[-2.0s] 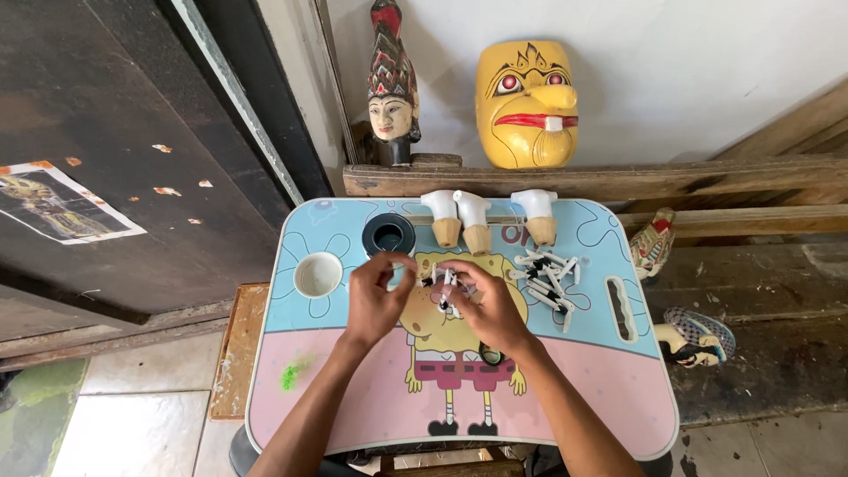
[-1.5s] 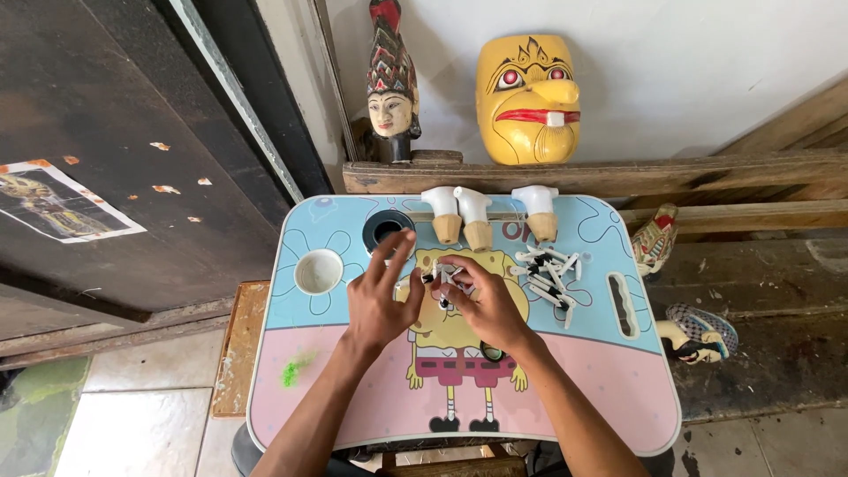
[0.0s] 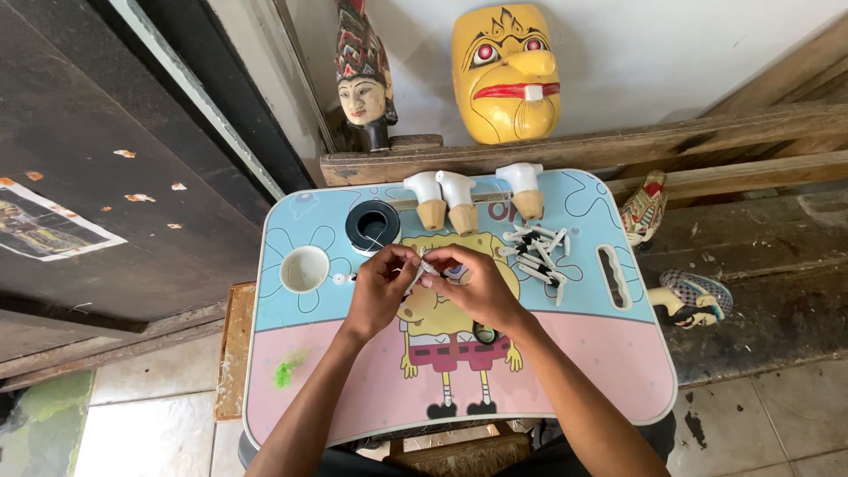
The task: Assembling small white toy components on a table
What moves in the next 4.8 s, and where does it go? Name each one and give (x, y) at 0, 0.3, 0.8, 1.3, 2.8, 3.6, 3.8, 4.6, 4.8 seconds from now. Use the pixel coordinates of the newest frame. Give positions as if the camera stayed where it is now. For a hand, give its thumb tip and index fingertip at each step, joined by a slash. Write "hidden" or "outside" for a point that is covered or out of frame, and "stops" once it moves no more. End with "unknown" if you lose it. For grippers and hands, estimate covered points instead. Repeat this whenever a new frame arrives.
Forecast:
black-handled scissors: (484, 331) (484, 331) (484, 331) (484, 331) (475, 318) (452, 297) (445, 303) stops
left hand: (414, 263)/(418, 262) (416, 261)/(419, 262) (420, 266)/(423, 264) (414, 266)/(418, 247) (399, 259)/(400, 261) (394, 256)/(391, 259) (400, 260)/(398, 262) (407, 264)/(405, 268) (406, 264)/(403, 266)
right hand: (425, 281)/(425, 262) (424, 276)/(422, 265) (425, 275)/(422, 271) (428, 276)/(424, 269) (480, 341)/(498, 324) (444, 316)/(451, 277) (434, 317)/(443, 283) (434, 297)/(440, 283) (434, 298)/(438, 284)

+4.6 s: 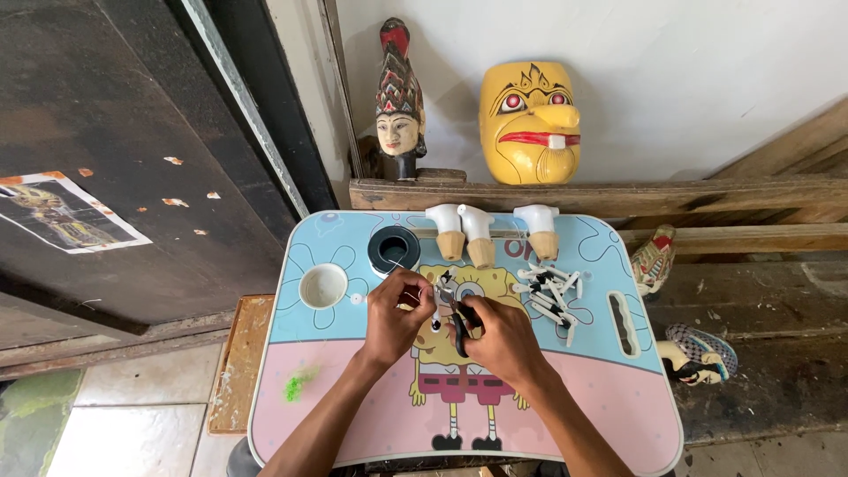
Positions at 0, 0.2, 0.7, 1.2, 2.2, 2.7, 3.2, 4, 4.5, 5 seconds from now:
white and black jointed puppet arm with string: (437, 297) (436, 297) (433, 294) (432, 295) (431, 289) (435, 295) (442, 303) (462, 301) (470, 314) (459, 307)
black-handled scissors: (458, 325) (459, 325) (457, 327) (464, 320) (484, 331) (483, 348) (487, 357) stops
left hand: (431, 287)/(428, 290) (430, 286)/(427, 289) (425, 282)/(423, 284) (425, 284)/(422, 285) (422, 281)/(421, 283) (427, 284)/(425, 284) (438, 288)/(439, 288) (440, 292)/(443, 291) (434, 288)/(437, 286) (448, 291)/(451, 284)
right hand: (453, 322)/(460, 308) (453, 323)/(458, 309) (443, 333)/(457, 310) (447, 328)/(458, 310) (496, 349)/(495, 326) (484, 349)/(486, 335) (441, 302)/(440, 281) (459, 293)/(455, 292) (465, 291)/(461, 289) (453, 293)/(451, 290)

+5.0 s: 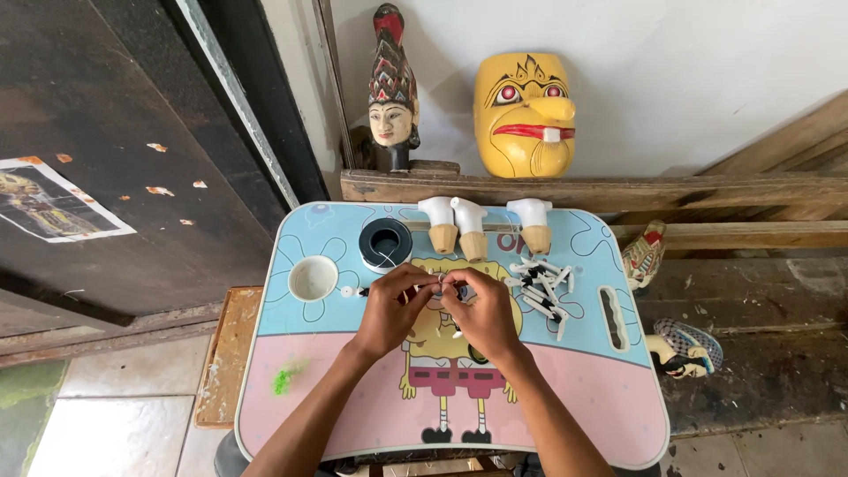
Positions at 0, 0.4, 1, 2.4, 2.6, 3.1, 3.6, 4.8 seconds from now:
left hand: (439, 286)/(442, 279) (434, 283)/(435, 281) (427, 275)/(435, 269) (431, 291)/(433, 284) (430, 289)/(433, 284) (430, 289)/(434, 286) (431, 302)/(434, 297) (435, 304)/(444, 268)

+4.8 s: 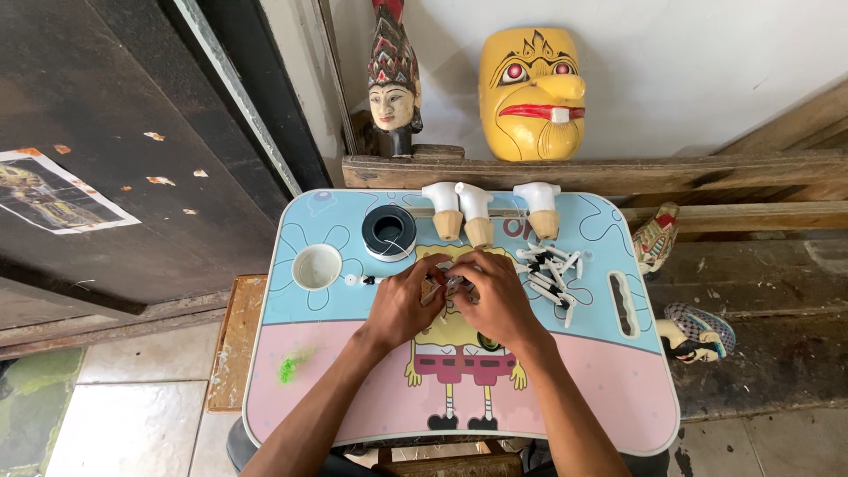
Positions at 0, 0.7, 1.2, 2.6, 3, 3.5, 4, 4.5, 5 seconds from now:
right hand: (456, 288)/(450, 279) (452, 282)/(453, 281) (457, 280)/(455, 279) (452, 281)/(451, 278) (452, 280)/(449, 276) (482, 301)/(491, 296) (489, 336)/(501, 313) (504, 339)/(479, 308) (474, 349)/(463, 333)

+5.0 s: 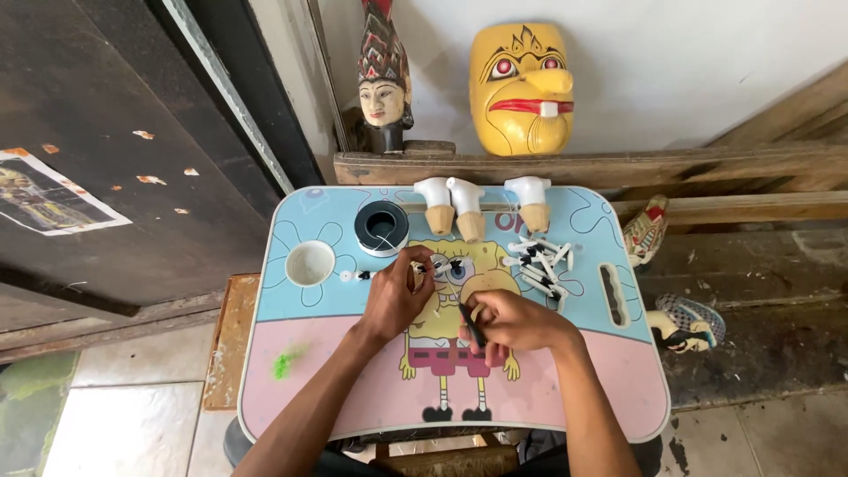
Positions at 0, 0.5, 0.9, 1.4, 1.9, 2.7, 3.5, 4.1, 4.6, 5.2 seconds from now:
right hand: (468, 341)/(457, 326) (459, 336)/(451, 321) (453, 336)/(450, 319) (451, 337)/(451, 321) (450, 334)/(451, 318) (449, 336)/(452, 322) (473, 337)/(480, 318) (492, 346)/(491, 331) (443, 276)/(452, 269) (452, 266)/(451, 264)

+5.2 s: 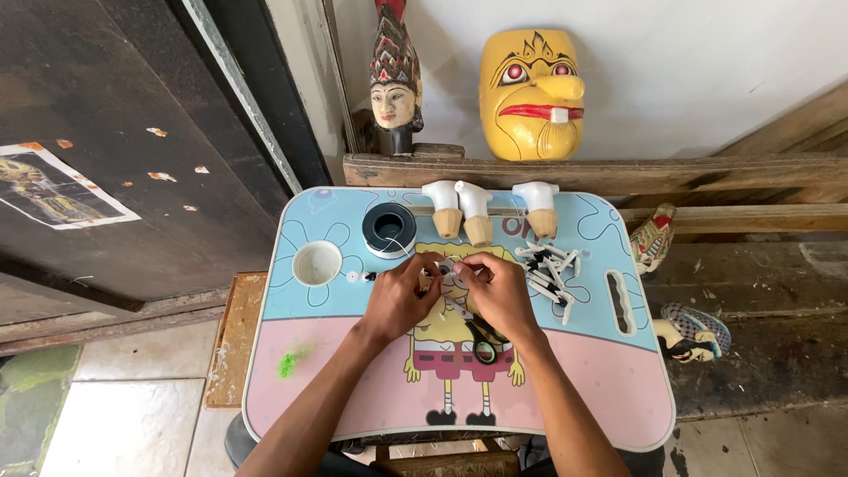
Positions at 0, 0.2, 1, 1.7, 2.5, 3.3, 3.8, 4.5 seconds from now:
left hand: (439, 279)/(440, 265) (419, 267)/(425, 253) (443, 287)/(449, 262) (440, 281)/(442, 279) (444, 286)/(448, 282) (452, 286)/(450, 286) (449, 276)/(449, 275) (432, 262)/(433, 252)
right hand: (459, 270)/(459, 267) (461, 268)/(461, 265) (451, 278)/(448, 273) (471, 259)/(471, 238) (445, 288)/(448, 285) (458, 280)/(454, 283) (458, 283)/(448, 281) (454, 280)/(448, 279)

